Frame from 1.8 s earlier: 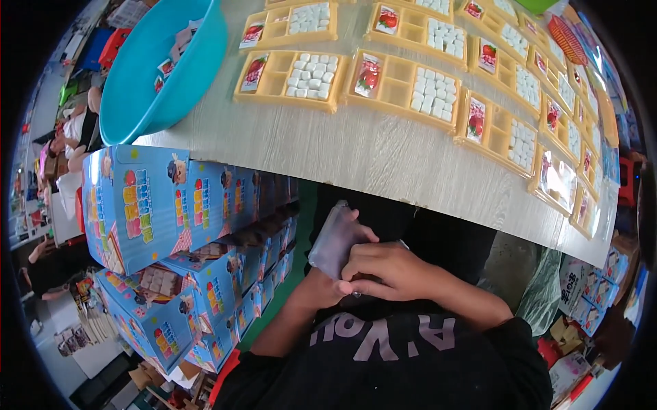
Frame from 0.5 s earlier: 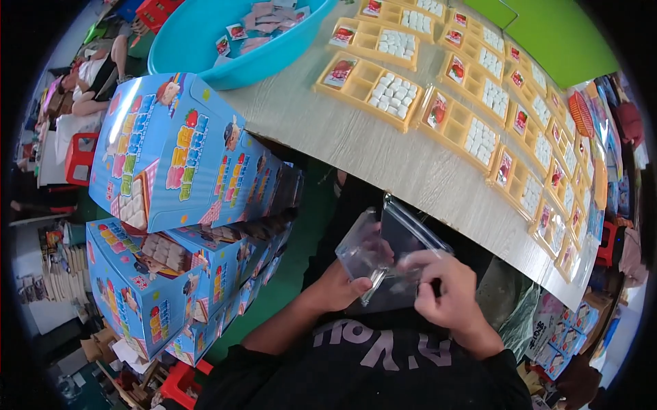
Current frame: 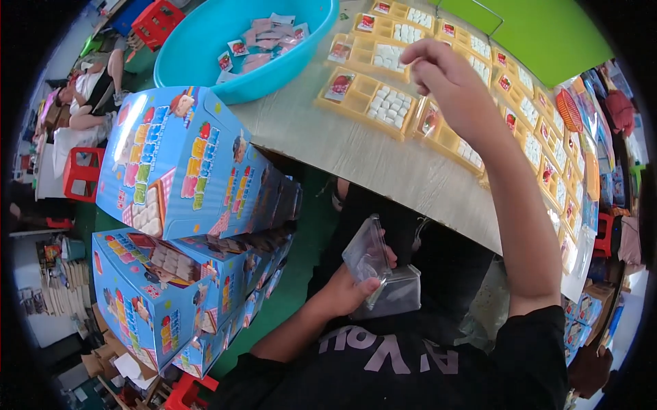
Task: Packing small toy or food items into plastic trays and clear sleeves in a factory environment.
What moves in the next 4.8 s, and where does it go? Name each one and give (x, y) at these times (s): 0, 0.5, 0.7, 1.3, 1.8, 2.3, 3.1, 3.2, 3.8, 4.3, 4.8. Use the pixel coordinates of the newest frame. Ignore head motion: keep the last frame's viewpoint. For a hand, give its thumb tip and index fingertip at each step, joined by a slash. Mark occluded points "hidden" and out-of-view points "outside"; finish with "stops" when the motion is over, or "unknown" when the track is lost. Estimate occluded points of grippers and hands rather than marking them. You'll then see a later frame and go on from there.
thin stack of clear plastic lids: (366, 256) (359, 251) (363, 249) (377, 252) (383, 234) (386, 229) (372, 242) (356, 249) (362, 254) (363, 256) (368, 256)
clear plastic lid: (382, 70) (360, 102) (359, 100) (366, 106) stops
clear plastic lid: hidden hidden hidden hidden hidden hidden hidden hidden (574, 248) (568, 219) (567, 209)
left hand: (378, 284)/(378, 232) (373, 280)/(371, 229) (375, 277)/(373, 227) (366, 286)/(393, 241) (367, 264)/(393, 228) (371, 260)/(390, 223) (377, 272)/(389, 243) (355, 277)/(369, 239) (343, 263)/(364, 225) (347, 262)/(366, 226) (354, 265)/(369, 225)
right hand: (422, 68)/(413, 68) (377, 89)/(381, 75) (377, 92)/(380, 80) (389, 294)/(388, 283) (379, 275)/(379, 266) (386, 264)/(382, 256) (381, 286)/(383, 276) (388, 285)/(391, 277) (597, 245)/(594, 238) (569, 207)/(568, 209) (568, 203)/(572, 198)

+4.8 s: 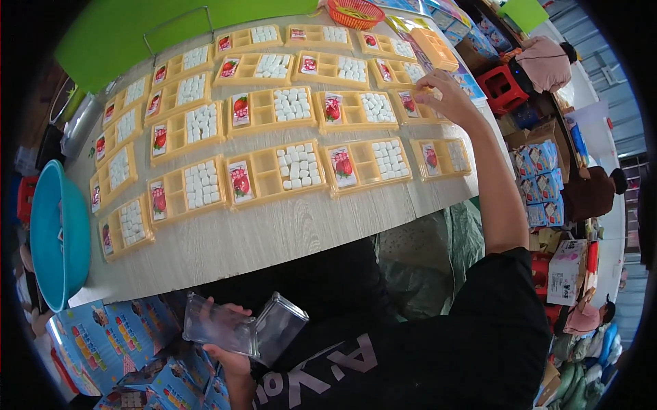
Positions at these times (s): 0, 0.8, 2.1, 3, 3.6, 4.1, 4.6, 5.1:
clear plastic lid: (423, 105) (407, 116) stops
left hand: (200, 346)/(211, 295) (220, 352)/(226, 291) (215, 353)/(221, 296) (201, 352)/(215, 296) (202, 350)/(215, 294) (204, 362)/(214, 297) (209, 358)/(220, 297) (208, 358)/(221, 298)
right hand: (417, 99)/(421, 90) (277, 345)/(269, 336) (247, 344)/(241, 340) (363, 77)/(363, 76) (352, 105)/(352, 94) (292, 317)/(286, 308) (248, 357)/(246, 346) (246, 353)/(246, 347)

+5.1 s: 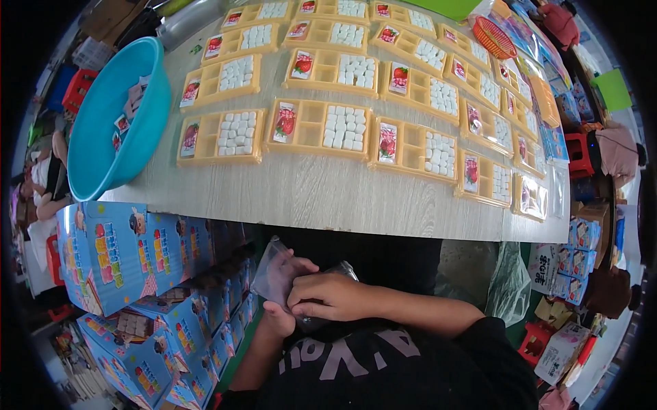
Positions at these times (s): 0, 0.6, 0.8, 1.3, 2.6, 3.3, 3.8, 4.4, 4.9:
thin stack of clear plastic lids: (277, 275) (279, 278) (277, 278) (279, 280) (284, 259) (287, 262) (276, 263) (277, 270) (277, 270)
clear plastic lid: hidden (378, 247) (468, 99) (420, 89) stops
clear plastic lid: hidden hidden hidden hidden hidden hidden (293, 257) (298, 261) (321, 61)
left hand: (264, 308)/(292, 249) (259, 296)/(283, 250) (257, 298)/(286, 247) (259, 303)/(289, 248) (289, 291)/(290, 245) (287, 289)/(296, 247) (273, 284)/(289, 247) (270, 293)/(291, 248) (267, 294)/(292, 248)
right hand: (298, 314)/(297, 307) (435, 240)/(427, 237) (483, 84)/(475, 93) (425, 69)/(434, 70) (296, 283)/(296, 280) (297, 278)/(294, 282) (313, 269)/(316, 268) (320, 268)/(317, 260) (355, 46)/(347, 34)

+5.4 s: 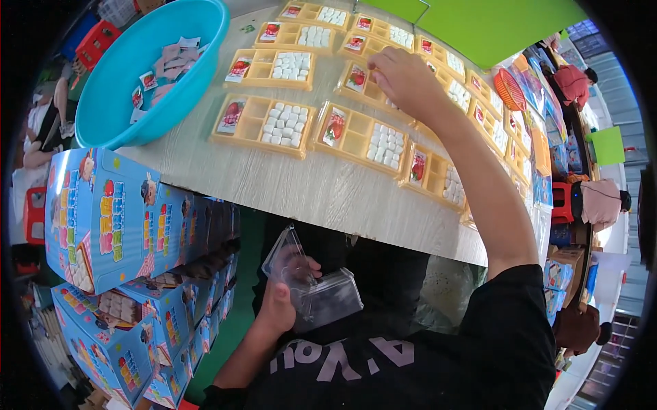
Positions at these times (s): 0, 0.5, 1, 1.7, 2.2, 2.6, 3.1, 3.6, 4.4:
clear plastic lid: hidden hidden hidden hidden (319, 307) (289, 24) (275, 69) stops
left hand: (279, 286)/(300, 247) (276, 288)/(296, 246) (285, 284)/(300, 245) (285, 298)/(294, 246) (262, 293)/(288, 244) (263, 292)/(289, 247) (269, 291)/(290, 245) stops
right hand: (377, 75)/(375, 68) (447, 111)/(444, 92) (453, 140)/(454, 104) (297, 319)/(293, 297) (345, 298)/(344, 292) (311, 19)/(317, 17) (267, 51)/(274, 38) (279, 34)/(289, 30) (278, 73)/(283, 48)

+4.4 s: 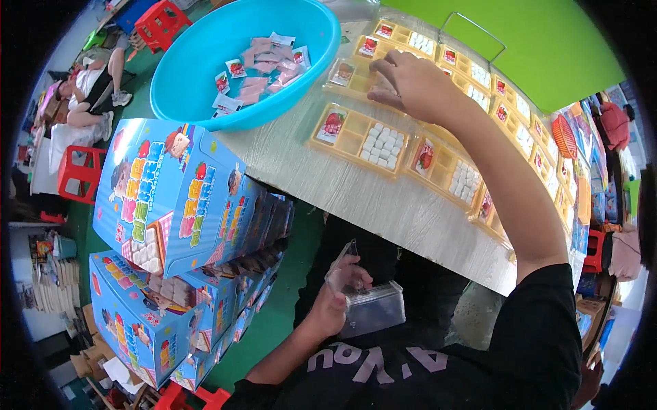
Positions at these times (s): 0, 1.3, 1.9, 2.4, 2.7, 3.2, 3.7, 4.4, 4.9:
tall stack of clear plastic lids: (372, 310) (386, 314) (380, 313) (371, 308) (363, 307) (366, 312) (363, 298) (339, 291) (335, 279)
clear plastic lid: (344, 269) (420, 307) (579, 204) (568, 210) (570, 205) stops
clear plastic lid: hidden hidden hidden hidden hidden hidden hidden (400, 306) (559, 178)
left hand: (340, 297)/(356, 257) (386, 327)/(393, 282) (369, 335)/(386, 297) (356, 337)/(376, 315) (352, 335)/(367, 315) (362, 333)/(366, 309) (362, 322)/(325, 264) (345, 305)/(329, 266) (326, 290)/(325, 262)
right hand: (372, 91)/(376, 66) (430, 329)/(432, 311) (571, 228)/(577, 214) (564, 224)/(566, 209) (571, 228)/(574, 219) (382, 332)/(383, 310) (383, 320)/(381, 281) (397, 336)/(404, 287) (558, 187)/(566, 165)

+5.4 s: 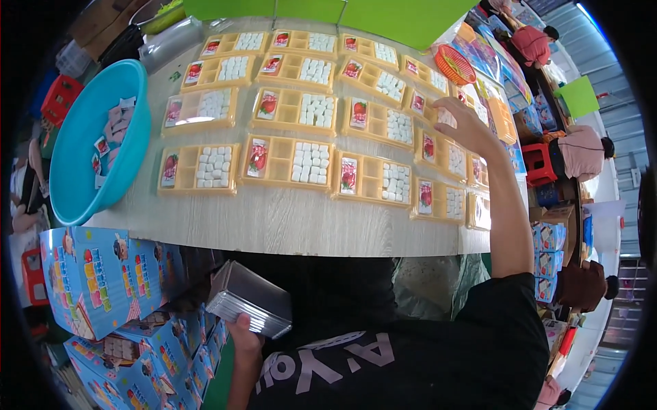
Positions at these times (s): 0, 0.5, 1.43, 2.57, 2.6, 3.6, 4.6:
tall stack of clear plastic lids: (249, 298) (242, 302) (247, 305) (228, 300) (229, 300) (222, 292) (223, 291)
clear plastic lid: hidden hidden (297, 248) (365, 82) stops
clear plastic lid: hidden hidden hidden hidden hidden (287, 66) (265, 76)
left hand: (240, 313)/(238, 287) (252, 332)/(208, 278) (256, 340)/(199, 268) (264, 339)/(188, 267) (264, 338)/(189, 267) (226, 316)/(201, 272) (249, 302)/(182, 258)
right hand: (438, 125)/(436, 105) (408, 186)/(406, 145) (313, 282)/(311, 213) (274, 347)/(244, 276) (273, 346)/(245, 272) (287, 79)/(290, 53) (251, 317)/(224, 249)

